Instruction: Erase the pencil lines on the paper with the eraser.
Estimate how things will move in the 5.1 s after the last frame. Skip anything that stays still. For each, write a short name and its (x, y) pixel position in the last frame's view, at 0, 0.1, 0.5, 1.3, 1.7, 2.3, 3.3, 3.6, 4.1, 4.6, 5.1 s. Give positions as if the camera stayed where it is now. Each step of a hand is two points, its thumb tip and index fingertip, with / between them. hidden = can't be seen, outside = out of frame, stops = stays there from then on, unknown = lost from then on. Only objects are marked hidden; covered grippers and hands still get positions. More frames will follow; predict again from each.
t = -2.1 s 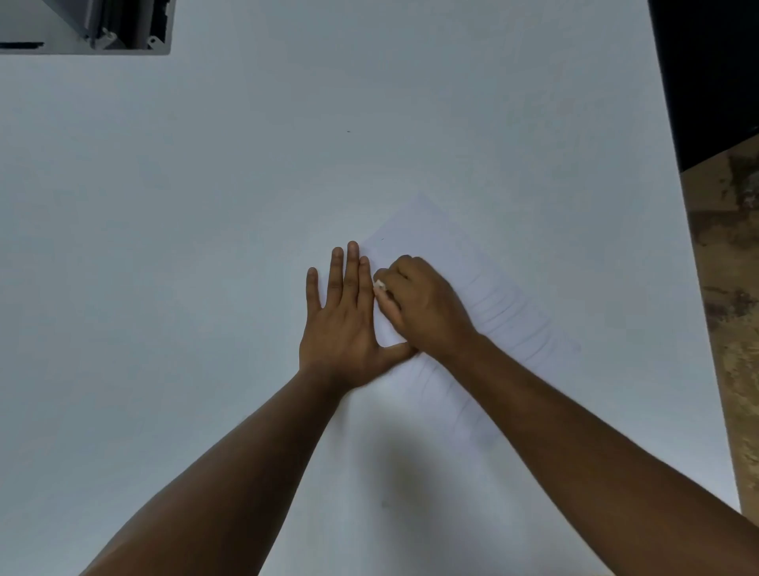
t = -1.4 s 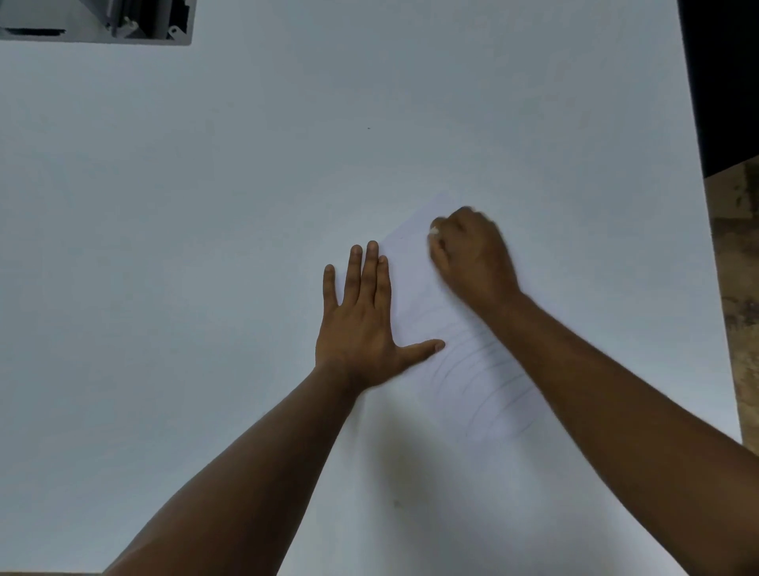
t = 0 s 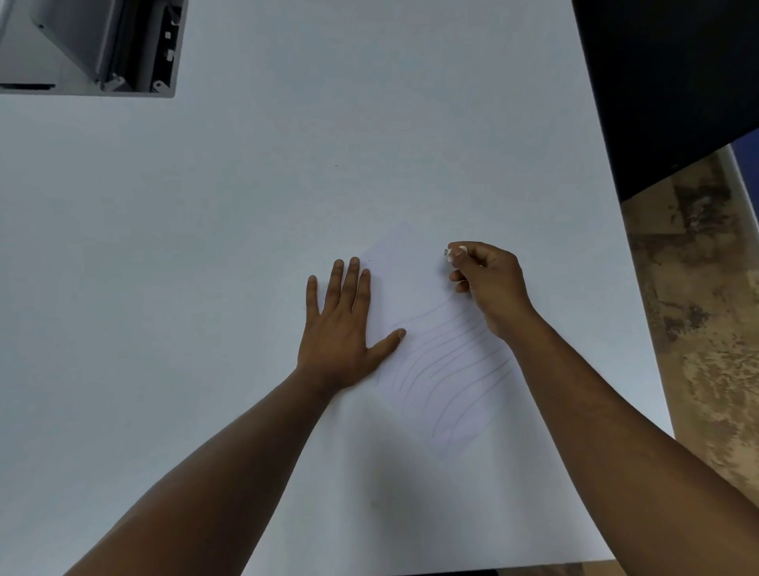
small white eraser: (454, 252) (450, 253) (466, 255) (490, 295) (481, 314) (437, 322) (356, 373) (363, 368) (377, 337) (399, 330) (423, 316)
left hand: (399, 326)/(363, 267) (404, 306)/(381, 256) (455, 255)/(457, 244) (444, 270)/(458, 263) (355, 295)/(351, 272) (342, 327)/(350, 291) (345, 328)/(348, 290) (345, 328)/(348, 290) (371, 358)/(350, 290) stops
right hand: (456, 251)/(447, 250) (454, 254)/(449, 251) (477, 254)/(465, 252) (502, 294)/(493, 290) (487, 311)/(484, 307) (434, 325)/(437, 313) (359, 370)/(359, 367) (363, 367)/(366, 372) (378, 335)/(377, 331) (403, 328)/(401, 325) (427, 314)/(422, 309)

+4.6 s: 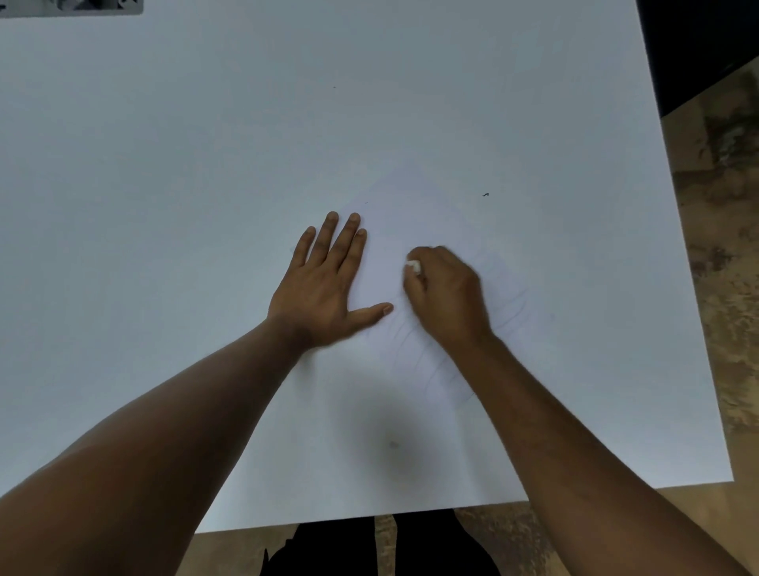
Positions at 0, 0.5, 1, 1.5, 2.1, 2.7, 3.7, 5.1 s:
small white eraser: (413, 266) (439, 249) (419, 253) (439, 235) (427, 208) (447, 210) (407, 243) (351, 288)
paper sheet with wavy pencil lines: (421, 281) (421, 281) (421, 281) (421, 281) (421, 281) (421, 281) (421, 281) (401, 259)
left hand: (385, 299)/(356, 226) (385, 299)/(356, 227) (385, 299)/(355, 226) (386, 298)/(354, 223) (386, 295)/(349, 221) (386, 296)/(351, 223) (385, 297)/(353, 222) (374, 317)/(339, 232)
right hand: (418, 263)/(414, 261) (443, 247)/(437, 243) (425, 256)/(421, 250) (443, 239)/(442, 245) (435, 210)/(434, 224) (451, 211)/(450, 221) (407, 242)/(404, 238) (355, 285)/(361, 297)

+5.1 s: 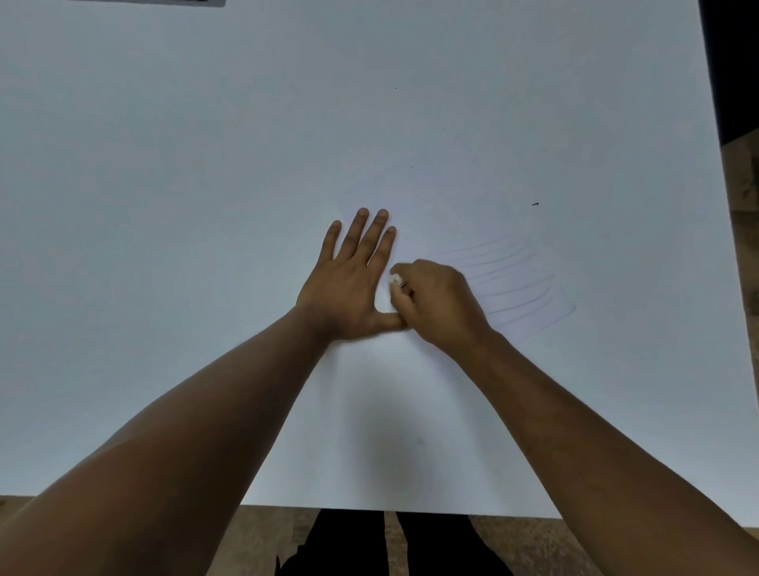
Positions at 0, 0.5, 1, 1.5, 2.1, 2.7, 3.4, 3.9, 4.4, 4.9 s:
small white eraser: (396, 280) (415, 261) (402, 269) (432, 254) (420, 263) (453, 253) (509, 220) (505, 207) (480, 199) (415, 226)
left hand: (415, 311)/(389, 225) (418, 310)/(390, 224) (417, 310)/(388, 225) (416, 293)/(389, 219) (420, 297)/(396, 221) (424, 297)/(397, 221) (425, 297)/(396, 218) (424, 297)/(396, 219) (423, 295)/(392, 218) (416, 288)/(393, 220)
right hand: (400, 277)/(404, 290) (420, 256)/(424, 276) (406, 269)/(412, 288) (431, 252)/(429, 251) (423, 261)/(429, 266) (454, 253)/(458, 259) (512, 220)/(515, 227) (513, 208)/(507, 220) (484, 198)/(484, 204) (418, 222)/(416, 227)

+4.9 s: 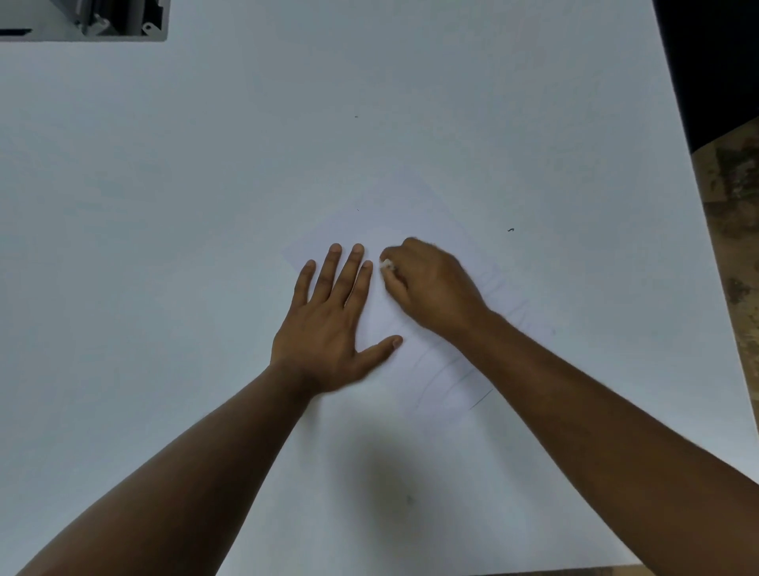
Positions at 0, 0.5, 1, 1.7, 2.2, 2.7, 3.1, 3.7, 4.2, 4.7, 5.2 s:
small white eraser: (387, 265) (409, 238) (435, 254) (397, 286) (374, 304) (413, 267) (404, 281) (478, 245) (474, 245) (467, 273) (391, 283)
paper sheet with wavy pencil lines: (415, 293) (415, 293) (415, 293) (421, 252) stops
right hand: (390, 261)/(388, 265) (411, 236)/(407, 237) (435, 251)/(432, 247) (393, 286)/(391, 280) (375, 303)/(378, 310) (420, 265)/(421, 277) (406, 277)/(406, 286) (484, 247)/(476, 254) (479, 249)/(477, 254) (470, 274)/(464, 270) (389, 287)/(380, 272)

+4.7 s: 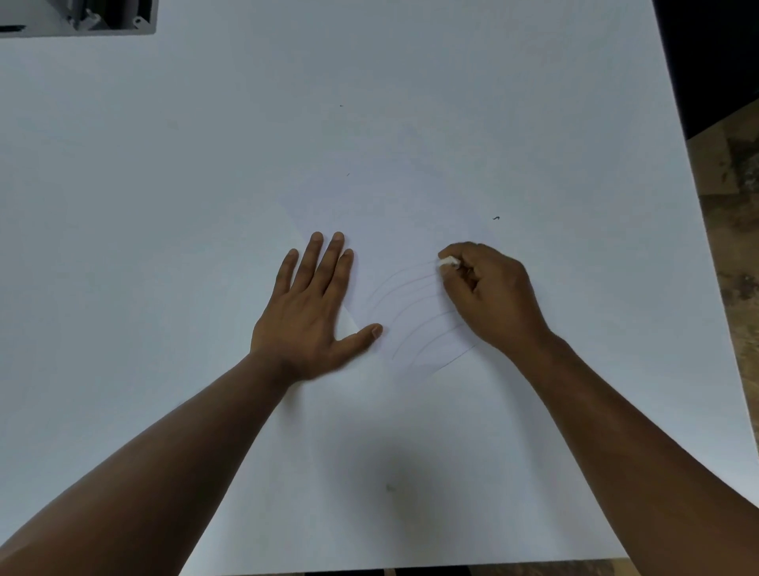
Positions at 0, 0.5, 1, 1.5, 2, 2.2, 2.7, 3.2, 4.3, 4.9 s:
small white eraser: (448, 261) (372, 272) (366, 276) (366, 320) (382, 332) (382, 316) (392, 298) (409, 282) (354, 261) (353, 251)
paper sheet with wavy pencil lines: (406, 246) (406, 246) (404, 250) (406, 257) (414, 272) stops
left hand: (374, 320)/(345, 247) (372, 316)/(355, 250) (330, 269)/(311, 228) (330, 253)/(302, 221) (324, 255)/(303, 222) (333, 258)/(309, 224) (338, 260)/(319, 224) (337, 259)/(312, 223) (333, 264)/(304, 229) (335, 264)/(301, 229)
right hand: (451, 262)/(445, 258) (369, 275)/(361, 261) (367, 279)/(361, 273) (388, 317)/(370, 314) (382, 332)/(376, 327) (379, 315)/(379, 311) (399, 295)/(400, 309) (415, 284)/(413, 280) (353, 265)/(356, 266) (353, 253)/(358, 253)

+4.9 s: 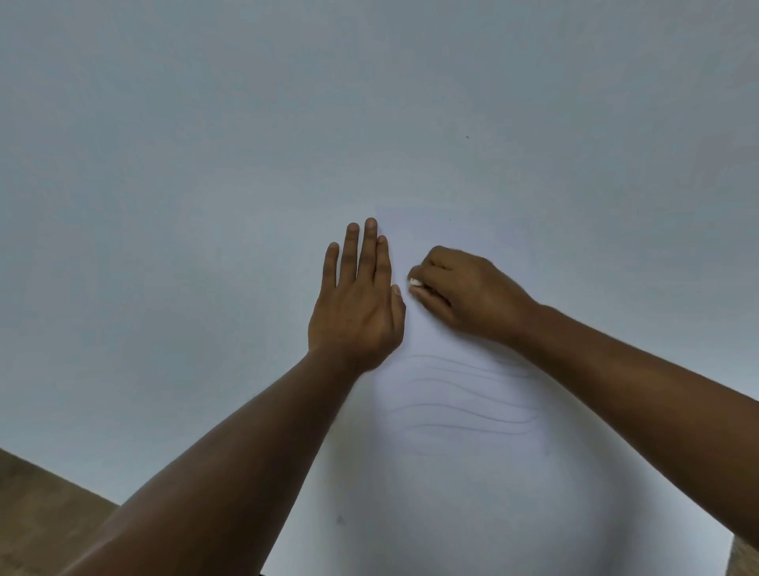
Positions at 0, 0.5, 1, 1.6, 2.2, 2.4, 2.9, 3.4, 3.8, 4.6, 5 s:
small white eraser: (415, 283) (403, 272) (390, 264) (400, 264) (419, 273) (486, 227) (510, 239) (527, 255) (449, 279) (510, 316) (536, 311)
left hand: (392, 284)/(376, 235) (393, 283)/(364, 232) (395, 284)/(365, 233) (396, 287)/(382, 234) (400, 288)/(395, 241) stops
right hand: (416, 285)/(418, 285) (403, 272)/(404, 270) (391, 265)/(391, 261) (403, 266)/(403, 259) (422, 271)/(425, 272) (493, 225)/(492, 235) (514, 241)/(516, 252) (532, 257)/(532, 268) (468, 289)/(457, 267) (502, 318)/(492, 314) (520, 302)/(512, 309)

